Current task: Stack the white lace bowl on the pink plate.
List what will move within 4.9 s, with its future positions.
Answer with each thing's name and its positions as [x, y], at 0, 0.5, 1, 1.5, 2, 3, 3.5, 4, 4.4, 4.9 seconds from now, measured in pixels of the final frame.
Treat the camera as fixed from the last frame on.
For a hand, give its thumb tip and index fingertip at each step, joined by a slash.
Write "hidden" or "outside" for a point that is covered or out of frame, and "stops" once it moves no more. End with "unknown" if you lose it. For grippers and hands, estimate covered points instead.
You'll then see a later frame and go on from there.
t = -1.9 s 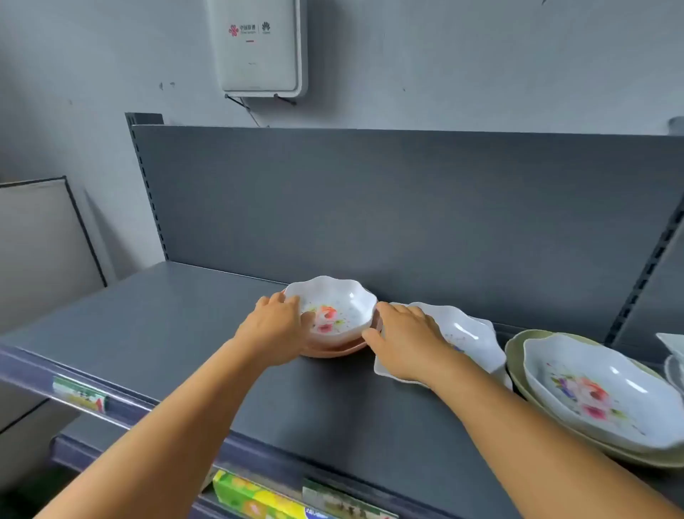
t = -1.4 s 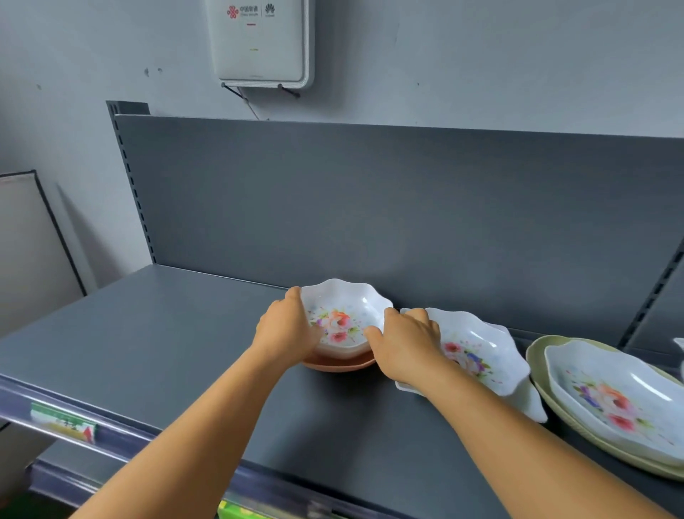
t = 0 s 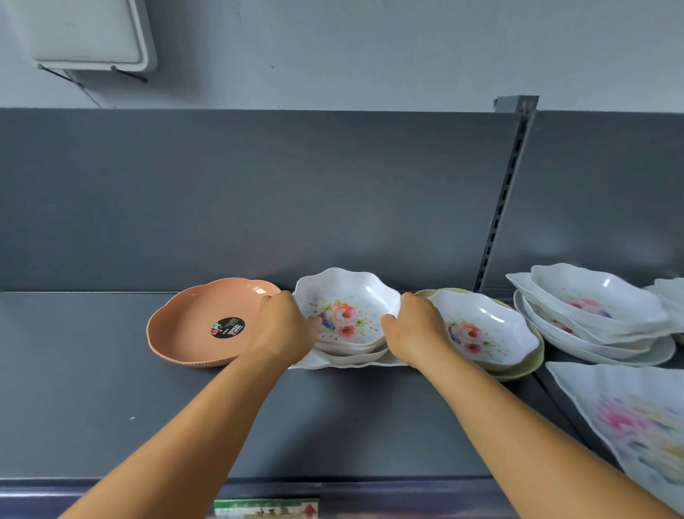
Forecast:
white floral lace bowl: [345, 308] [367, 281] [472, 294] [480, 309] [479, 297] [380, 299] [396, 298] [402, 302] [408, 289] [485, 321]
white floral lace bowl: [348, 357] [367, 335] [471, 341] [477, 352] [472, 345] [375, 346] [386, 345] [391, 352] [396, 340] [479, 371]
white floral lace bowl: [483, 330] [483, 330] [483, 330] [485, 362] [478, 354] [378, 356] [389, 357] [395, 364] [402, 350] [487, 381]
green lace plate: [511, 367] [511, 367] [511, 367] [511, 367] [511, 367] [474, 338] [479, 341] [485, 342] [532, 295] [597, 260]
left hand: [311, 313]/[300, 313] [340, 288]/[312, 255] [442, 299]/[434, 292] [442, 312]/[438, 304] [444, 307]/[426, 291] [326, 322]/[340, 295] [339, 320]/[347, 289] [342, 324]/[356, 292] [347, 313]/[361, 284] [415, 316]/[434, 297]
right hand: [396, 310]/[399, 309] [414, 301]/[413, 295] [521, 314]/[519, 320] [519, 327]/[531, 333] [523, 325]/[516, 314] [493, 330]/[500, 331] [536, 352]/[534, 337] [546, 361]/[546, 358] [592, 309]/[580, 302] [671, 302]/[660, 296]

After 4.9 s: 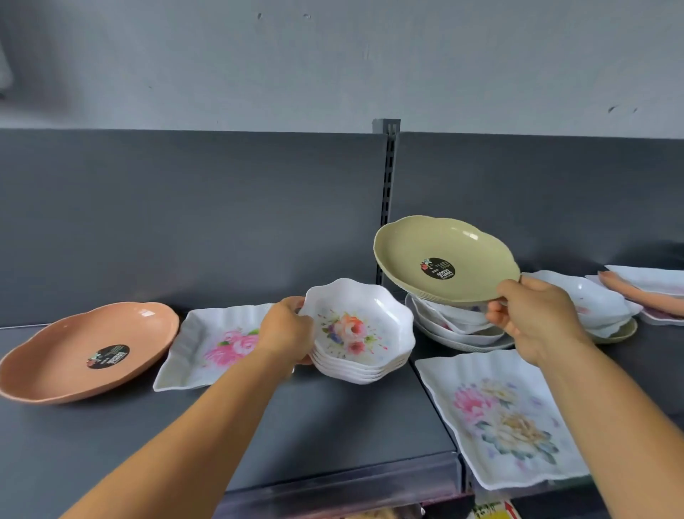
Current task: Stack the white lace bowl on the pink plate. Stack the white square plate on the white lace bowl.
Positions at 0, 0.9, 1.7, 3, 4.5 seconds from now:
white floral lace bowl: [356, 323] [377, 333] stops
green lace plate: [445, 260] [230, 284] [110, 345] [217, 336] [217, 336]
white square plate with pink roses: [219, 347] [219, 347] [195, 348] [316, 309] [542, 407]
left hand: [299, 324]/[318, 305] [148, 302]/[167, 304] [6, 382]/[10, 347] [166, 353]/[154, 347] [467, 415]/[485, 440]
right hand: [502, 291]/[493, 288] [293, 292]/[290, 276] [204, 325]/[223, 322] [392, 310]/[389, 275] [598, 390]/[575, 369]

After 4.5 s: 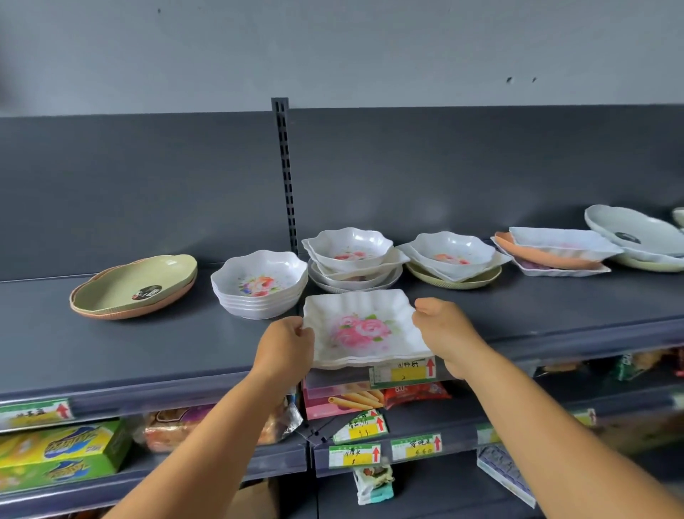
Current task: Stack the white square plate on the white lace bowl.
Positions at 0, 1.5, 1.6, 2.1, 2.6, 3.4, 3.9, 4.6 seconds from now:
white square plate with pink roses: [363, 326] [387, 338] stops
white floral lace bowl: [349, 248] [352, 247] [352, 248] [345, 254] [357, 270] [310, 267] [267, 298] hidden
white floral lace bowl: [453, 254] [448, 253] [450, 254] [397, 226] [356, 242] [305, 231] [260, 265] [257, 269]
white square floral plate: [355, 270] [355, 270] [355, 270] [355, 270] [355, 270] [355, 270] [355, 270] [350, 254]
left hand: [302, 332]/[297, 344] [338, 247]/[328, 258] [335, 249]/[327, 261] [317, 248]/[312, 255] [330, 236]/[320, 247] [271, 240]/[265, 249] [219, 278]/[220, 283] [312, 267]/[315, 262]
right hand: [419, 316]/[418, 304] [491, 259]/[493, 258] [500, 258]/[496, 259] [447, 225]/[437, 226] [399, 234]/[397, 242] [346, 231]/[358, 234] [300, 258]/[312, 260] [375, 251]/[385, 239]

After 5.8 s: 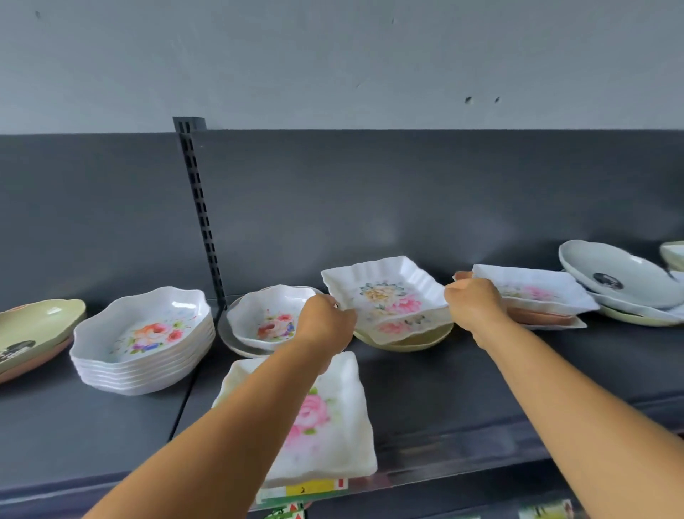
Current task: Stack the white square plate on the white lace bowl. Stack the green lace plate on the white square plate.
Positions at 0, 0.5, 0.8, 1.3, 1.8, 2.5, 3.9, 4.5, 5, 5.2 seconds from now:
white square floral plate: hidden hidden hidden hidden [294, 475] [301, 464] [427, 437] hidden hidden hidden
white square floral plate: [385, 292] [401, 303] [405, 304] [368, 313] [285, 421] [287, 427] [432, 395] [430, 363] stops
white square floral plate: [401, 326] [408, 333] [408, 331] [369, 348] [290, 456] [295, 459] [429, 430] hidden hidden hidden
green lace plate: [406, 341] [406, 341] [406, 341] [406, 341] [406, 341] [406, 341] [412, 286] [396, 287] [382, 285] [383, 282]
white floral lace bowl: [269, 318] [269, 318] [269, 318] [269, 318] [269, 318] [269, 318] [269, 318] [307, 316] stops
left hand: [348, 316]/[350, 321] [358, 332]/[353, 313] [368, 328]/[363, 309] [286, 326]/[312, 318] [192, 428]/[217, 428] [204, 429]/[230, 422] [345, 387]/[359, 386] [299, 326]/[279, 315] [267, 323]/[257, 324] [256, 322]/[258, 323]
right hand: [452, 296]/[449, 298] [465, 303]/[458, 309] [464, 306]/[453, 305] [423, 326]/[405, 324] [366, 411]/[368, 409] [352, 413]/[351, 404] [462, 308]/[452, 320] [448, 309]/[436, 324] [425, 303]/[412, 321] [425, 303]/[412, 321]

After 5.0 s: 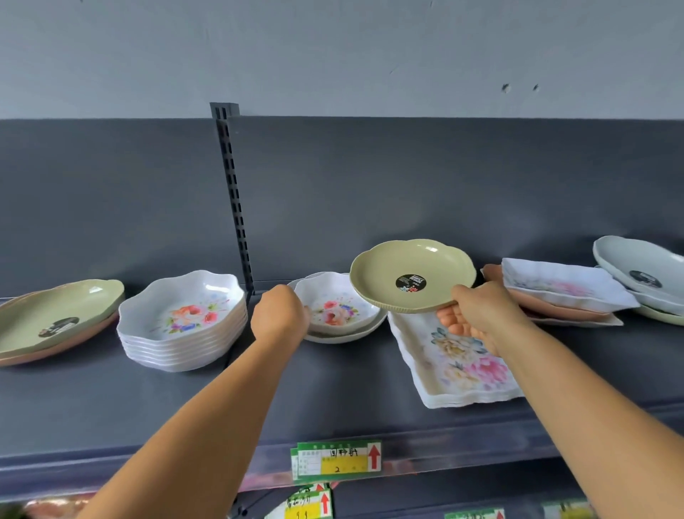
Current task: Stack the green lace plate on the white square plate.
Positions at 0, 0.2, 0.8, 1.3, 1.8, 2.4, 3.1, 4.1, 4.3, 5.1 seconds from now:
green lace plate: [413, 275] [416, 273] [392, 248] [339, 295] [336, 301] [336, 243] [95, 273] [89, 318] [88, 320] [94, 309]
white floral lace bowl: [335, 303] [339, 304] [276, 265] [194, 294] [190, 303] [231, 302] [239, 300] stops
pale gray lace plate: [342, 336] [342, 336] [342, 336] [342, 336] [309, 340] [294, 286] [34, 326] [22, 363] [23, 365] outside
left hand: [297, 309]/[287, 310] [286, 307]/[288, 309] [198, 281]/[205, 290] [107, 321]/[116, 328] [113, 314]/[111, 335] [170, 316]/[188, 325] outside outside outside [261, 337]/[256, 291]
right hand: [457, 294]/[443, 312] [457, 294]/[443, 311] [440, 285]/[427, 294] [380, 305]/[370, 316] [351, 316]/[353, 337] [362, 277]/[347, 286] [122, 275]/[134, 281] [116, 318]/[141, 304] [113, 320]/[143, 304] [287, 336]/[301, 311]

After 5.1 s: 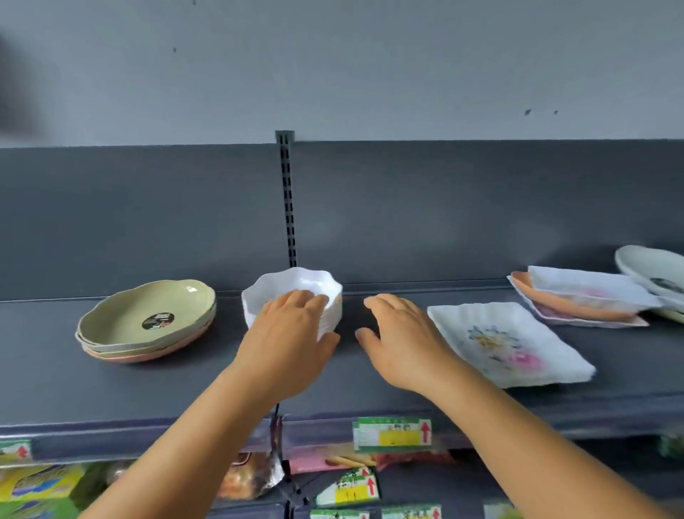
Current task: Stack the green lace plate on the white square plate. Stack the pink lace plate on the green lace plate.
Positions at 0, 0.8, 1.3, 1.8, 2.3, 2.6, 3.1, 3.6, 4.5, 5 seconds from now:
white square floral plate: [508, 342] [492, 338] [478, 311] [540, 320] [540, 320] [540, 320] hidden hidden hidden hidden
white square floral plate: [590, 288] [590, 288] [582, 288] [589, 284] [518, 268] [479, 299] [478, 306] stops
pink lace plate: [572, 307] [572, 307] [572, 307] [572, 307] [572, 307] [572, 307] [572, 307] [585, 294] [582, 278] [577, 263]
left hand: [339, 321]/[330, 284] [580, 366]/[562, 355] [515, 328]/[504, 339] [549, 314]/[532, 295] [506, 298]/[507, 299] [457, 322]/[461, 324] [498, 331]/[476, 329] [579, 297]/[556, 276] [569, 296]/[559, 300] [568, 282]/[575, 282]
right hand: [358, 322]/[364, 303] [607, 327]/[585, 292] [640, 309]/[612, 284] [667, 307]/[647, 305] [577, 291]/[574, 296] [532, 331]/[523, 331] [532, 323]/[508, 305] [638, 293]/[628, 282] [651, 300]/[634, 294] [637, 314]/[627, 326]

